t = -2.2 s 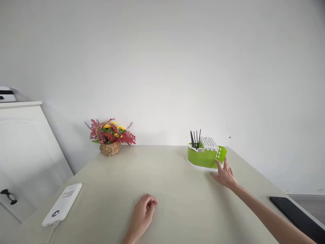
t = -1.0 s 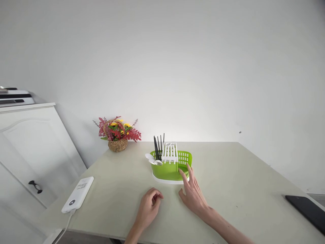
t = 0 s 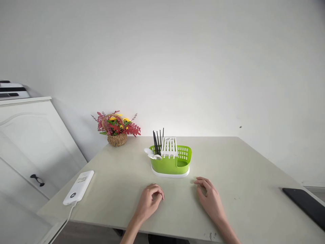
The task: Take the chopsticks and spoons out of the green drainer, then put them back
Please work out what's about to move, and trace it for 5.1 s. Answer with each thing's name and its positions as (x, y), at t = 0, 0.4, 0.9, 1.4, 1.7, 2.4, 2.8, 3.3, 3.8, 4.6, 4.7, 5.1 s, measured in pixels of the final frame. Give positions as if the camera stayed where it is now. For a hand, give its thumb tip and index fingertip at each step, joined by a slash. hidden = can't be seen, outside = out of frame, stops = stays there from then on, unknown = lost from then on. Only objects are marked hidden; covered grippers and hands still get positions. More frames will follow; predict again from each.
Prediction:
bunch of black chopsticks: (158, 144) (158, 144) (158, 144) (160, 144) (154, 140) (127, 171) (111, 188) (118, 187) (116, 188) (117, 178) stops
left hand: (159, 195)/(162, 202) (153, 196)/(151, 207) (159, 135)/(152, 134) (165, 133)/(164, 137) (151, 123)/(153, 127) unknown

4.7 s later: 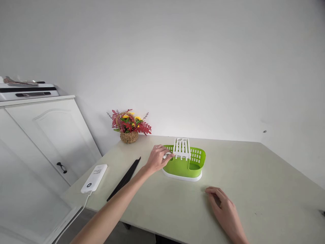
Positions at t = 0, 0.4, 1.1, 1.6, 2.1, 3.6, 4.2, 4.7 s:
left hand: (173, 154)/(172, 156) (172, 152)/(171, 156) (172, 140)/(167, 150) (174, 140)/(168, 148) (174, 139)/(168, 145) (173, 141)/(167, 148) (170, 143)/(164, 151) (171, 140)/(165, 148)

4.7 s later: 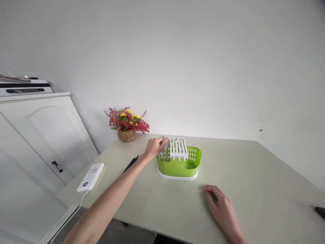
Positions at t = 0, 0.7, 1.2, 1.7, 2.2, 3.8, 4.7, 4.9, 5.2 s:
bunch of white spoons: (165, 150) (165, 146) (162, 147) (162, 150) (164, 148) (140, 179) (145, 177) stops
left hand: (169, 139)/(163, 147) (167, 128)/(164, 137) (162, 131)/(159, 140) (165, 134)/(163, 141) (166, 133)/(164, 139) (154, 162)/(147, 166) (146, 152)/(147, 155) (140, 150)/(141, 152) (148, 143)/(148, 143)

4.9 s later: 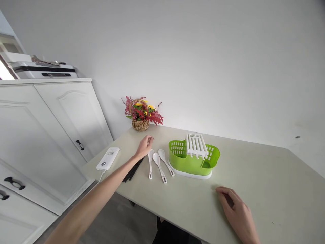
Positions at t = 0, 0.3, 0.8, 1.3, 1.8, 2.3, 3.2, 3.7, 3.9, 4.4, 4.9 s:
green utensil drainer: (193, 159) (193, 159) (191, 153) (164, 136) (160, 136) stops
bunch of black chopsticks: (134, 170) (134, 170) (134, 170) (134, 170) (134, 170) (134, 170) (134, 166) (136, 165) (136, 162) (134, 158) (161, 153)
left hand: (153, 139)/(154, 140) (163, 133)/(163, 132) (203, 145)/(201, 135) (164, 127)/(166, 120) (147, 137)/(148, 133) (130, 166)/(129, 166) (129, 166)/(128, 167) (137, 168)/(132, 168) (135, 169)/(133, 168) (128, 168)/(130, 162) (165, 164)/(165, 170)
right hand: (221, 195)/(217, 192) (221, 195)/(218, 193) (220, 194)/(217, 192) (221, 193)/(216, 191) (222, 195)/(217, 193) (221, 196)/(218, 193) (221, 196)/(218, 193) (221, 197)/(218, 194) (221, 197)/(218, 194) (221, 197)/(218, 194) (201, 183)/(199, 175)

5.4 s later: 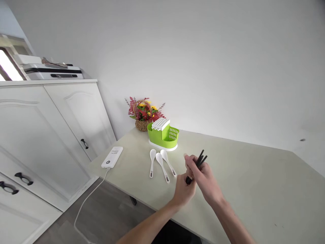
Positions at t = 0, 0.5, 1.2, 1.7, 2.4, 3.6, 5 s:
bunch of black chopsticks: (196, 167) (196, 168) (197, 176) (197, 181) (194, 184) stops
bunch of white spoons: (161, 164) (161, 164) (161, 164) (161, 164) (160, 165) (157, 164) (219, 183)
left hand: (198, 177)/(190, 184) (198, 180)/(191, 187) (197, 193)/(197, 177) (201, 195)/(196, 176) (149, 169)/(148, 165) (150, 175)/(148, 172) (151, 174)/(151, 173)

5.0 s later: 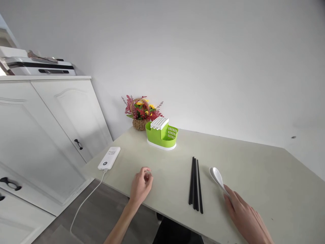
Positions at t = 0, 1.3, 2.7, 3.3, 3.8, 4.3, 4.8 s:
green utensil drainer: (161, 134) (161, 134) (161, 134) (161, 134) (171, 133) (205, 139) (215, 145)
bunch of white spoons: (219, 181) (222, 183) (229, 183) (229, 186) (236, 193) stops
left hand: (151, 174)/(151, 173) (152, 174)/(152, 173) (153, 174)/(153, 174) (158, 126)/(157, 120) (169, 125)/(169, 121) (210, 130)/(208, 126) (197, 146)/(198, 144)
right hand: (227, 198)/(221, 187) (229, 196)/(228, 192) (231, 194)/(230, 186) (233, 197)/(231, 194) (245, 198)/(241, 197) (250, 197)/(245, 196) (250, 198)/(247, 197)

